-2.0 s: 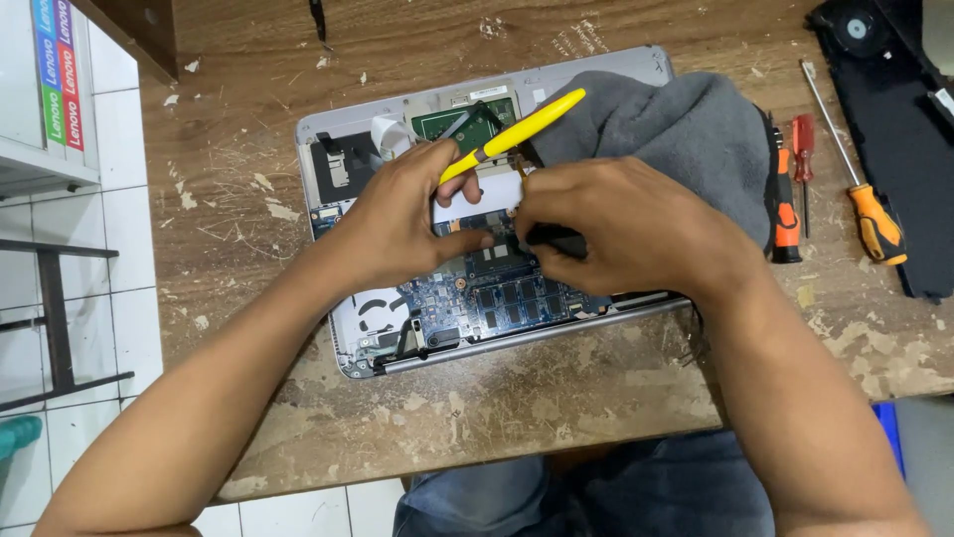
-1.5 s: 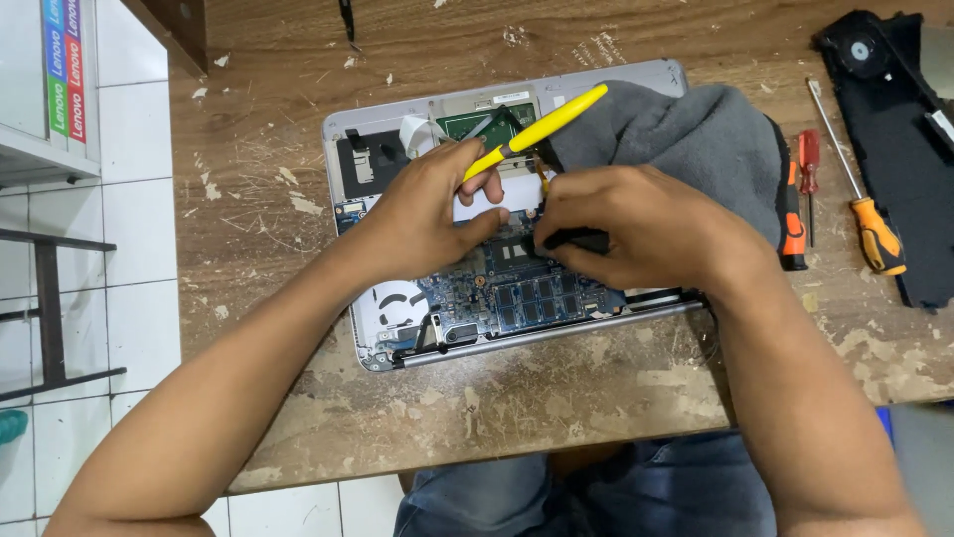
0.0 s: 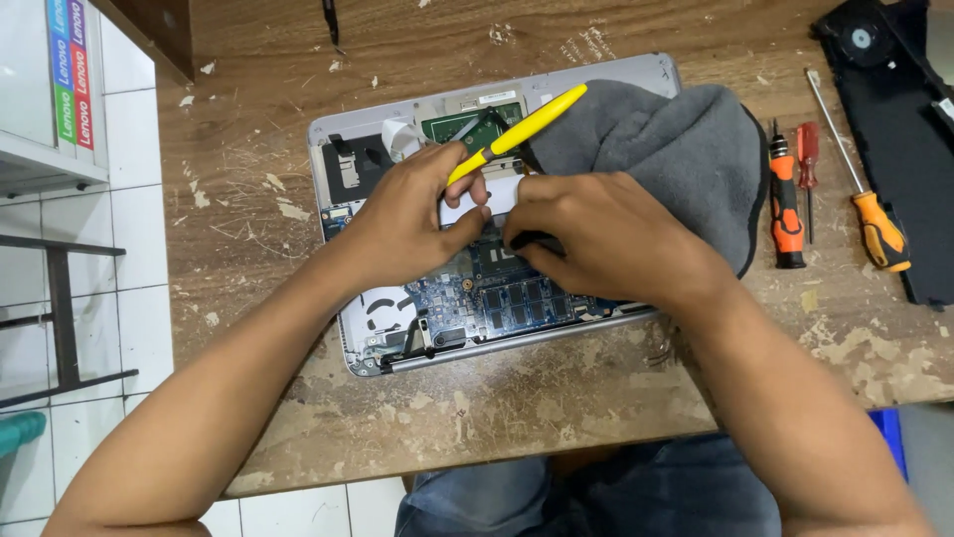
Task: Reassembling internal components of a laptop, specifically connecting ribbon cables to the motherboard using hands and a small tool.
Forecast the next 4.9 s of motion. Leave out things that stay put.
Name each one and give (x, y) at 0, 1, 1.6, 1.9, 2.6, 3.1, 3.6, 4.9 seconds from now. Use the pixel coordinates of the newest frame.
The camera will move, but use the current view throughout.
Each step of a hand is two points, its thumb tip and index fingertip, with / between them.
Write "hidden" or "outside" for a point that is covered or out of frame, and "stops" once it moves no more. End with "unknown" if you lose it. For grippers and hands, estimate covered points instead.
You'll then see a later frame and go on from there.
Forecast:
grey and yellow cloth: (665, 155) (630, 159) (638, 166) (636, 167) (642, 159) (644, 167) (666, 152) (662, 156)
left hand: (486, 220)/(459, 207) (478, 208)/(458, 204) (475, 201)/(457, 201) (474, 203)/(456, 203) (473, 199)/(457, 204) (474, 196)/(460, 203) (473, 200)/(457, 206) (478, 205)/(457, 206)
right hand: (534, 247)/(510, 239) (513, 264)/(504, 265) (499, 269)/(487, 260) (490, 258)/(478, 248) (514, 255)/(497, 248) (505, 247)/(487, 239) (528, 239)/(510, 236) (533, 255)/(511, 246)

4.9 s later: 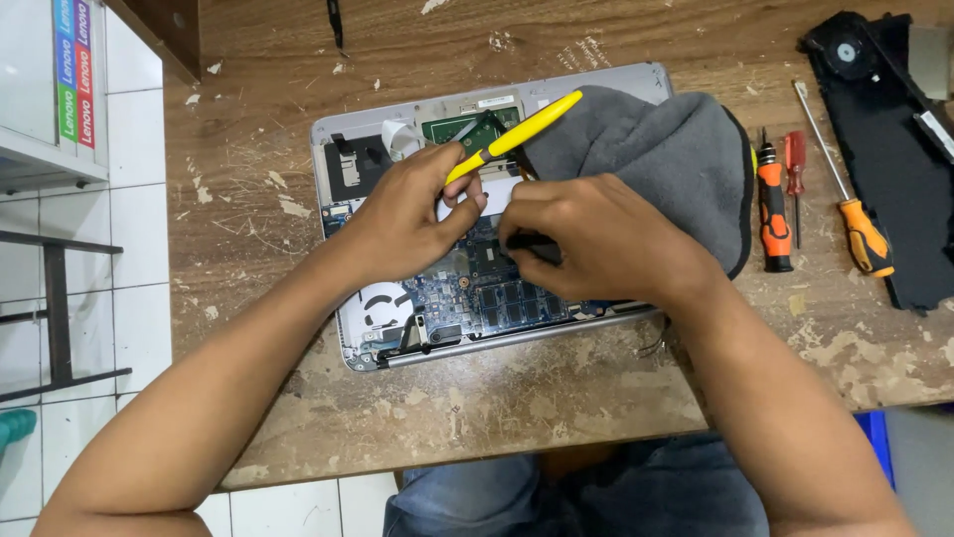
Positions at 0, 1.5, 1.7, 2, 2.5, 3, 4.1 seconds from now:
grey and yellow cloth: (653, 158) (651, 153) (633, 155) (630, 162) (635, 167) (651, 162) (641, 167)
right hand: (528, 252)/(506, 243) (516, 238)/(499, 228) (516, 243)/(500, 240) (493, 250)/(483, 249) (492, 267)/(478, 265) (530, 260)/(509, 258) (495, 245)/(474, 238)

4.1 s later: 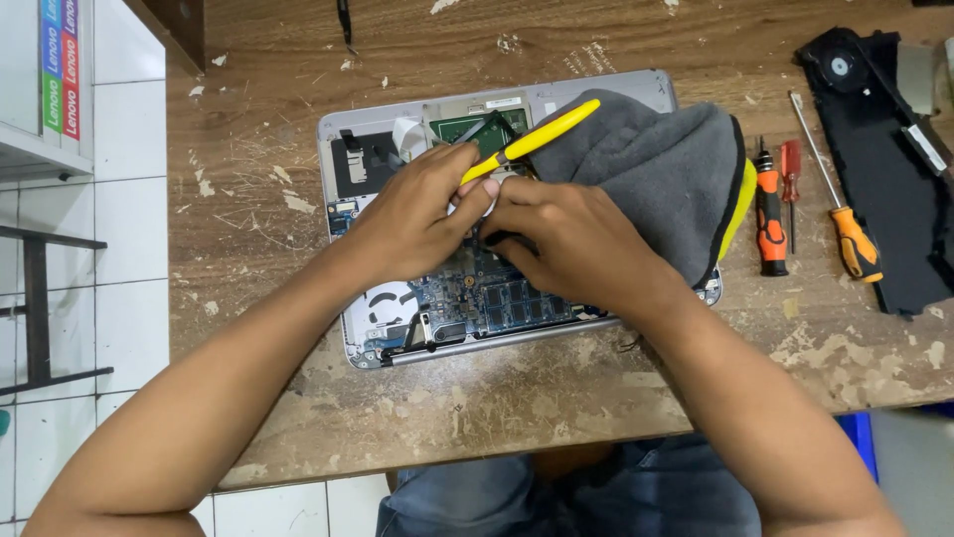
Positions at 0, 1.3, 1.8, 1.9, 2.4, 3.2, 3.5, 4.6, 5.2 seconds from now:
grey and yellow cloth: (650, 170) (652, 160) (654, 161) (654, 161) (651, 160) (652, 165) (654, 163) (662, 154) (654, 164)
left hand: (490, 186)/(469, 204) (487, 205)/(467, 209) (485, 204)/(468, 208) (485, 204)/(468, 208) (485, 202)/(468, 208) (488, 207)/(469, 208) (488, 205)/(471, 209) (492, 211)/(464, 209) (502, 242)/(471, 226)
right hand: (504, 245)/(483, 237) (539, 259)/(517, 243) (533, 247)/(508, 236) (530, 247)/(507, 235) (536, 257)/(515, 248) (529, 249)/(503, 240) (531, 248)/(508, 238) (532, 214)/(517, 224) (524, 224)/(507, 232)

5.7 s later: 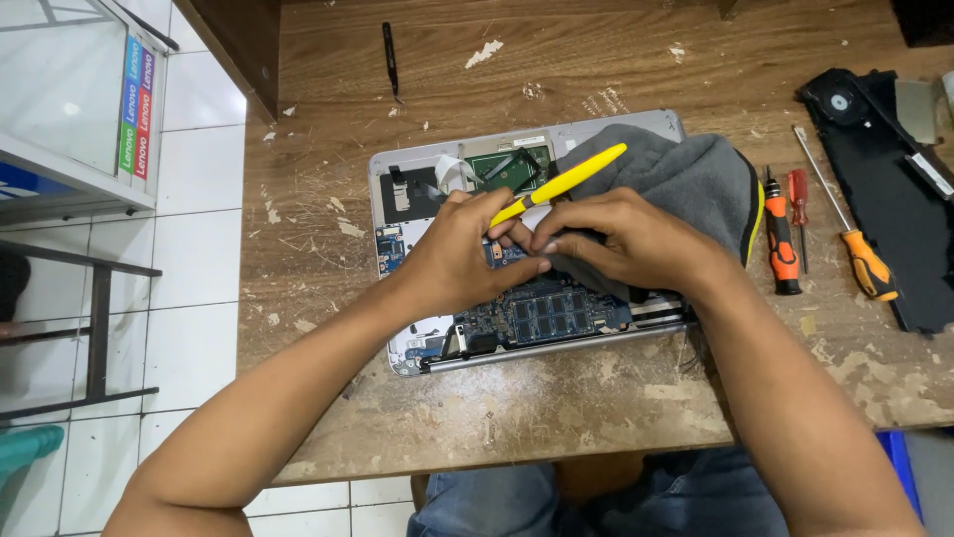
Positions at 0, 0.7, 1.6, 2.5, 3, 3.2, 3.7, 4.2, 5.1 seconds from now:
yellow toothbrush: (546, 192) (557, 208) (554, 210) (545, 191) (543, 187) (539, 183) (540, 179) (542, 179) (530, 169)
grey and yellow cloth: (666, 191) (672, 187) (671, 186) (667, 182) (666, 187) (665, 188) (664, 189) (661, 189) (649, 200)
left hand: (547, 268)/(510, 250) (537, 270)/(510, 255) (535, 261)/(509, 254) (532, 253)/(508, 248) (521, 235)/(508, 239) (518, 235)/(505, 238) (517, 235)/(509, 236) (515, 230)/(512, 231) (504, 217)/(496, 227)
right hand: (547, 244)/(525, 246) (543, 263)/(544, 265) (559, 258)/(542, 246) (557, 253)/(545, 245) (559, 269)/(539, 263) (562, 275)/(539, 269) (556, 274)/(538, 268) (548, 268)/(529, 259) (528, 294)/(509, 282)

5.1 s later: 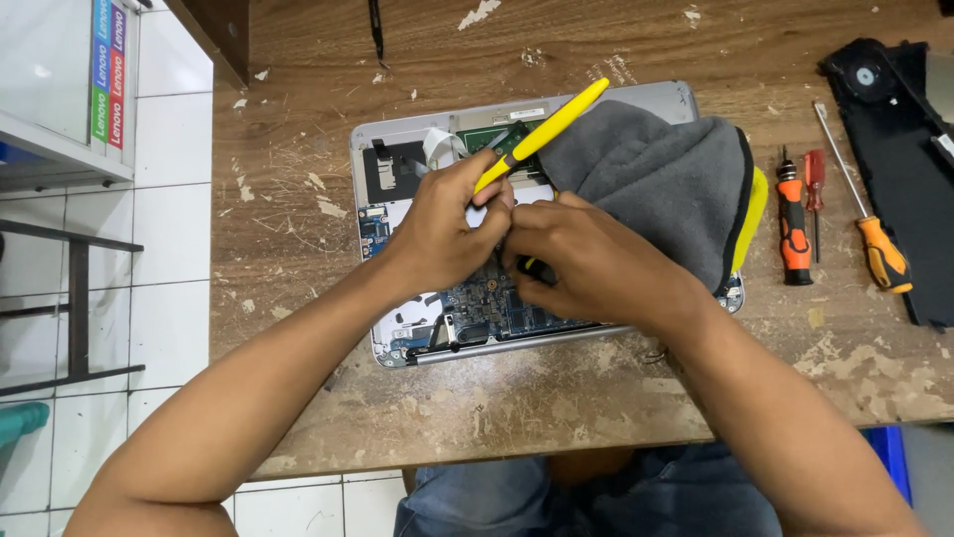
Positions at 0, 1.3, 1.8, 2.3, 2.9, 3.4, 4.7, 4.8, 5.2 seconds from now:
yellow toothbrush: (529, 145) (530, 150) (547, 178) (533, 197) (533, 196) (534, 193) (537, 192) stops
grey and yellow cloth: (659, 182) (673, 168) (679, 164) (688, 152) (674, 155) (664, 167) stops
left hand: (499, 199)/(491, 209) (505, 204)/(492, 216) (515, 201)/(495, 219) (490, 220)/(481, 226) (476, 220)/(490, 190) (498, 255)/(521, 198) (495, 251)/(526, 193) stops
right hand: (524, 282)/(504, 269) (560, 258)/(548, 258) (578, 260)/(569, 253) (600, 252)/(612, 238) (541, 253)/(535, 246) (526, 269)/(520, 260) (512, 259)/(515, 254) (520, 269)/(517, 269) (533, 279)/(528, 275)

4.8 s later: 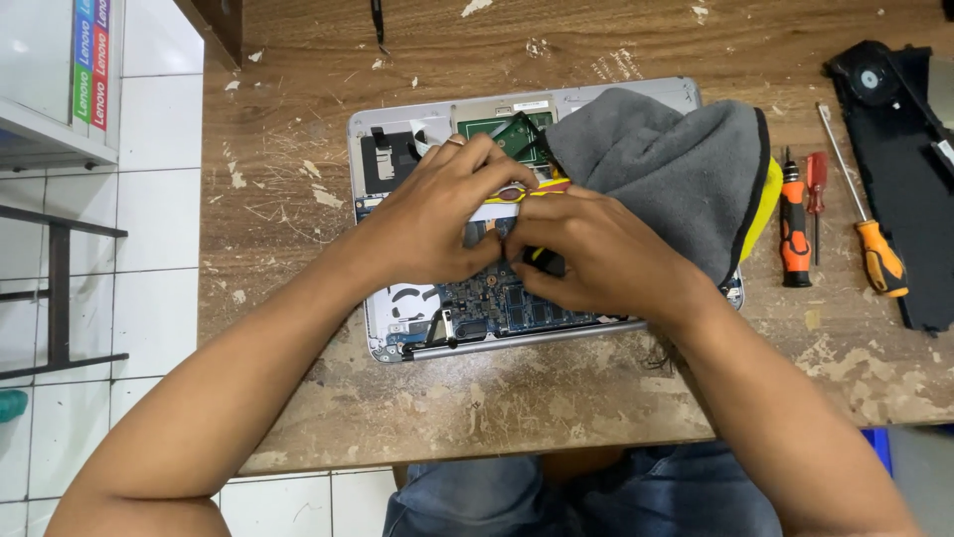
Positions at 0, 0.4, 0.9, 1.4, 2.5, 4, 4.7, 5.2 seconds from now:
grey and yellow cloth: (668, 170) (671, 167) (676, 156) (676, 160) (676, 161) (678, 158) stops
right hand: (521, 265)/(519, 265) (534, 275)/(528, 271) (550, 260)/(542, 258) (537, 250)/(535, 245) (549, 265)/(547, 262) (541, 253)/(537, 247) (549, 258)/(542, 250) (544, 253)/(535, 240)

